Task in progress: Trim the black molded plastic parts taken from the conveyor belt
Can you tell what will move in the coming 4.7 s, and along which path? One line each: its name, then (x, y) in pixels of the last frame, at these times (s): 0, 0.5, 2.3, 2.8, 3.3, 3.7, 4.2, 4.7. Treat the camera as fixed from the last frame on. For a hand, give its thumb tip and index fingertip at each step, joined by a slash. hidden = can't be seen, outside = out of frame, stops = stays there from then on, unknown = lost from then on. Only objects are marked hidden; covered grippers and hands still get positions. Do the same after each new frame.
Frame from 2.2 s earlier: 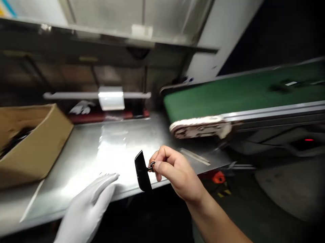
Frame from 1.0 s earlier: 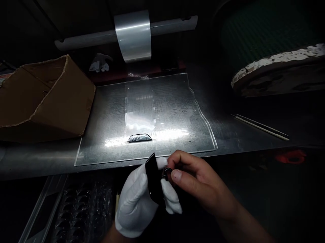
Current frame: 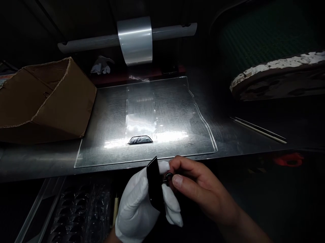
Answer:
glossy black molded part: hidden hidden hidden hidden (236, 117) (172, 181) (168, 184) (170, 182)
left hand: (145, 175)/(167, 164) (152, 162)/(157, 159) unknown
right hand: (171, 175)/(171, 182) (172, 180)/(174, 188) unknown

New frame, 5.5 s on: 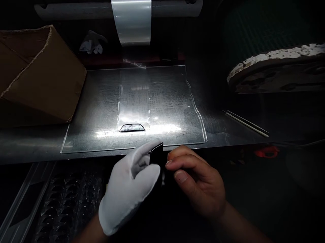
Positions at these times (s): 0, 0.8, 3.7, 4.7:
glossy black molded part: (157, 161) (156, 166) (136, 169) (134, 182)
slim metal utility knife: (247, 124) (247, 124) (232, 116) (148, 172)
right hand: (174, 173)/(166, 169) (173, 168)/(167, 163) (241, 114)/(236, 112) (155, 179)/(145, 176)

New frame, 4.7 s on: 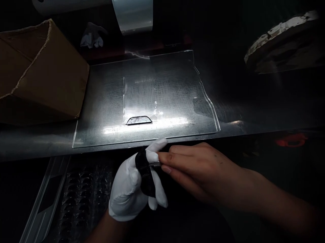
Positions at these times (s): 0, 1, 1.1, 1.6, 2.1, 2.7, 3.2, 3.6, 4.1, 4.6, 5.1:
glossy black molded part: (145, 173) (154, 179) (155, 180) (150, 178) (152, 182) (152, 184) (154, 186) (155, 183) (147, 174) (145, 173) (145, 171)
slim metal utility knife: (158, 164) (166, 175) (167, 177) (170, 181) (165, 162) (163, 161) (163, 165) (163, 160) (165, 166) (158, 164) (160, 167)
left hand: (136, 166)/(161, 148) (145, 168)/(168, 163) (146, 169)/(169, 165) (140, 168)/(160, 161) (147, 181)/(168, 171) (153, 178)/(172, 173) (157, 180)/(173, 175) (160, 175)/(174, 176) (141, 163)/(162, 154) (145, 171)/(158, 150) (139, 167)/(151, 151)
right hand: (166, 170)/(155, 167) (175, 181)/(164, 179) (176, 181)/(164, 179) (177, 184)/(159, 175) (181, 163)/(161, 149) (176, 163)/(159, 149) (175, 167)/(157, 151) (173, 162)/(157, 148) (178, 167)/(170, 165) (170, 167)/(166, 168) (175, 170)/(162, 165)

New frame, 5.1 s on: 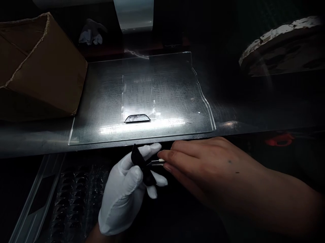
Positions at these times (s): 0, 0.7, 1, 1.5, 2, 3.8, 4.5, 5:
glossy black molded part: (143, 167) (139, 160) (140, 158) (139, 156) (139, 156) hidden hidden hidden
slim metal utility knife: (158, 162) (159, 164) (159, 161) (161, 163) (161, 164) (256, 108) stops
red air blow gun: (279, 140) (279, 140) (279, 140) (279, 140) (279, 140) hidden hidden (293, 166)
left hand: (138, 163)/(149, 148) (137, 156)/(146, 144) (137, 153)/(142, 142) (130, 151)/(139, 143) (134, 149)/(141, 141) (150, 145)/(152, 146) unknown
right hand: (173, 166)/(160, 162) (177, 169)/(169, 169) (176, 164)/(167, 162) (178, 165)/(168, 165) (179, 167)/(170, 167) unknown

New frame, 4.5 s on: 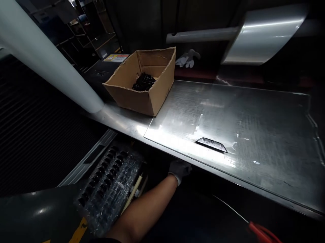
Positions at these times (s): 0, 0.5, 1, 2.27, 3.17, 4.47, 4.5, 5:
glossy black molded part: hidden hidden (213, 180) (198, 177) (210, 135) stops
slim metal utility knife: outside outside outside outside outside outside (294, 163) (216, 137)

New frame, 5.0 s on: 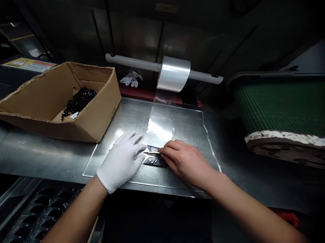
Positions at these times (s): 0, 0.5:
slim metal utility knife: (158, 153) (250, 172)
left hand: (144, 153)/(148, 148) (151, 157)/(153, 151)
right hand: (165, 155)/(160, 154) (258, 179)/(248, 171)

